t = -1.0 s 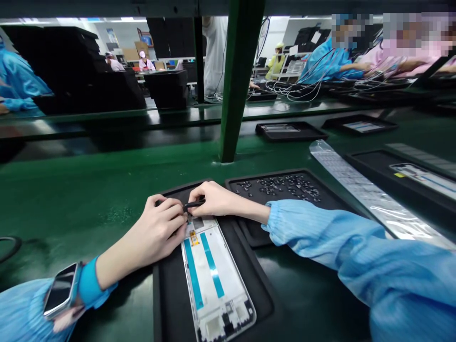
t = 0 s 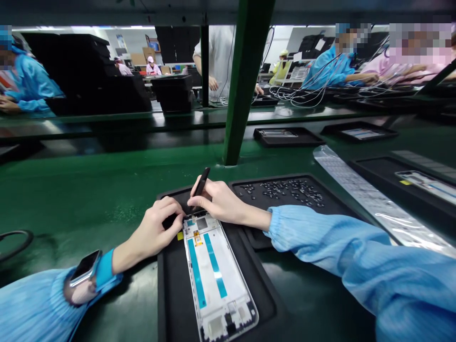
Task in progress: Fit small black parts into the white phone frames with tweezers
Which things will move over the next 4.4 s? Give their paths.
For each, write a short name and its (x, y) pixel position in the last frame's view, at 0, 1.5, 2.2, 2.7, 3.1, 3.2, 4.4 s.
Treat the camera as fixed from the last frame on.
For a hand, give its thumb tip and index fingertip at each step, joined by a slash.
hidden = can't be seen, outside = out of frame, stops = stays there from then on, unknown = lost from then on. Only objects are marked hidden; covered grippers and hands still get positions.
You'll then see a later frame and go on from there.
black tweezers: (200, 187) (199, 191) (201, 190) (194, 193) (206, 176) (208, 174) (189, 204)
black tray with white phone frame: (215, 269) (215, 269) (215, 269) (215, 269) (209, 237) (208, 232) (119, 142)
right hand: (186, 200)/(193, 198) (187, 202)/(194, 202) (189, 200)/(194, 200) (184, 205)/(190, 204) (190, 183)/(197, 185) (191, 181)/(197, 183) (185, 217)/(189, 206)

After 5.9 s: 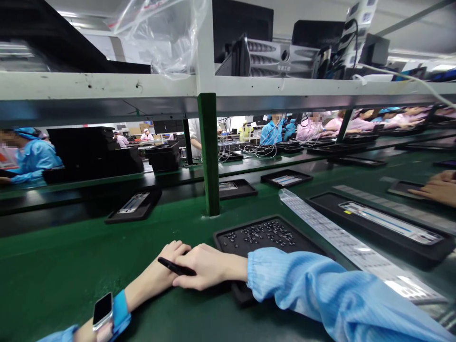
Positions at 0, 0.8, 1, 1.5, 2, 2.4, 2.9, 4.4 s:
black tweezers: (177, 268) (177, 269) (177, 271) (177, 270) (181, 270) (183, 272) (177, 273) (226, 222)
black tray with white phone frame: (229, 189) (229, 189) (229, 189) (229, 189) (229, 189) (229, 189) (229, 189) (202, 317)
left hand: (191, 267)/(193, 261) (190, 266)/(193, 258) (190, 265)/(193, 258) (189, 266)/(193, 258) (190, 266)/(193, 259) (193, 268)/(196, 258) (187, 258)/(190, 254) outside
right hand: (174, 288)/(180, 273) (176, 289)/(185, 276) (176, 289)/(184, 276) (177, 290)/(185, 278) (178, 288)/(182, 279) (183, 287)/(186, 280) (176, 290)/(180, 279) (229, 226)/(230, 228)

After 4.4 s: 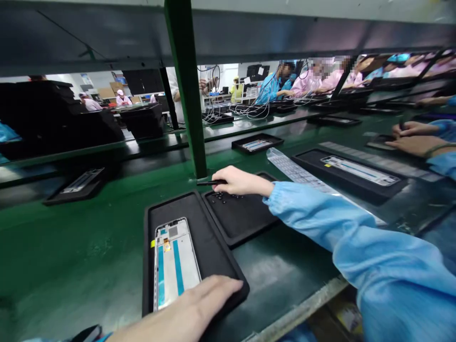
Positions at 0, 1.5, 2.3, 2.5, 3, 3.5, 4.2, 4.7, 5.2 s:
black tweezers: (212, 182) (174, 207) (176, 209) (173, 211) (173, 214) (169, 218) (167, 228) (174, 205) (173, 204)
black tray with white phone frame: (187, 261) (193, 271) stops
left hand: outside/(247, 280) (170, 225)/(171, 221) (162, 222)/(166, 218) (158, 228)/(163, 224) (161, 229)/(166, 228) (161, 229)/(167, 224) (163, 234)/(168, 231) stops
right hand: (215, 186)/(217, 188) (175, 216)/(175, 215) (177, 218)/(175, 220) (177, 220)/(175, 224) (176, 222)/(174, 226) (175, 225)/(176, 224) (175, 228)/(174, 227) (176, 221)/(174, 224) (174, 223)/(174, 224)

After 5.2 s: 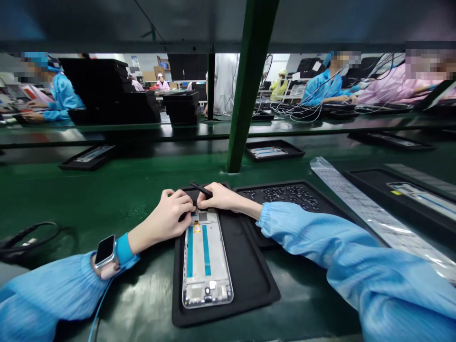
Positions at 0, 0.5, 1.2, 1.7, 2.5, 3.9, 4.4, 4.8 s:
black tweezers: (202, 190) (206, 184) (203, 188) (205, 186) (209, 187) (218, 186) (211, 190) (207, 197)
black tray with white phone frame: (217, 256) (217, 256) (217, 256) (217, 256) (218, 261) (169, 155) (137, 159) (137, 159)
left hand: (189, 213)/(194, 215) (188, 209)/(191, 211) (188, 209)/(191, 212) (190, 208)/(194, 210) (206, 254)/(205, 261) (183, 171)/(181, 164) (209, 218)/(205, 217) (208, 221)/(205, 223)
right hand: (200, 208)/(199, 209) (193, 191)/(196, 192) (194, 197)/(198, 198) (195, 195)/(200, 196) (193, 191)/(199, 198) (202, 197)/(204, 198) (201, 199)/(206, 205) (198, 200)/(204, 205)

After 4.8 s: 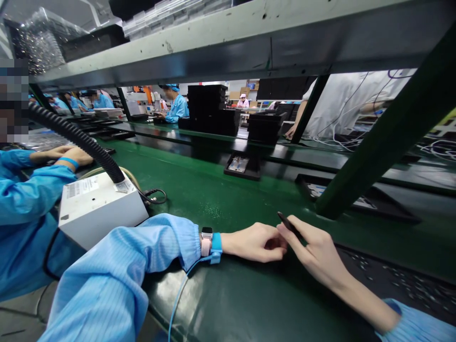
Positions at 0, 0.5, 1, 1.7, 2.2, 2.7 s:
black tweezers: (292, 229) (287, 230) (286, 229) (284, 230) (285, 229) (282, 232)

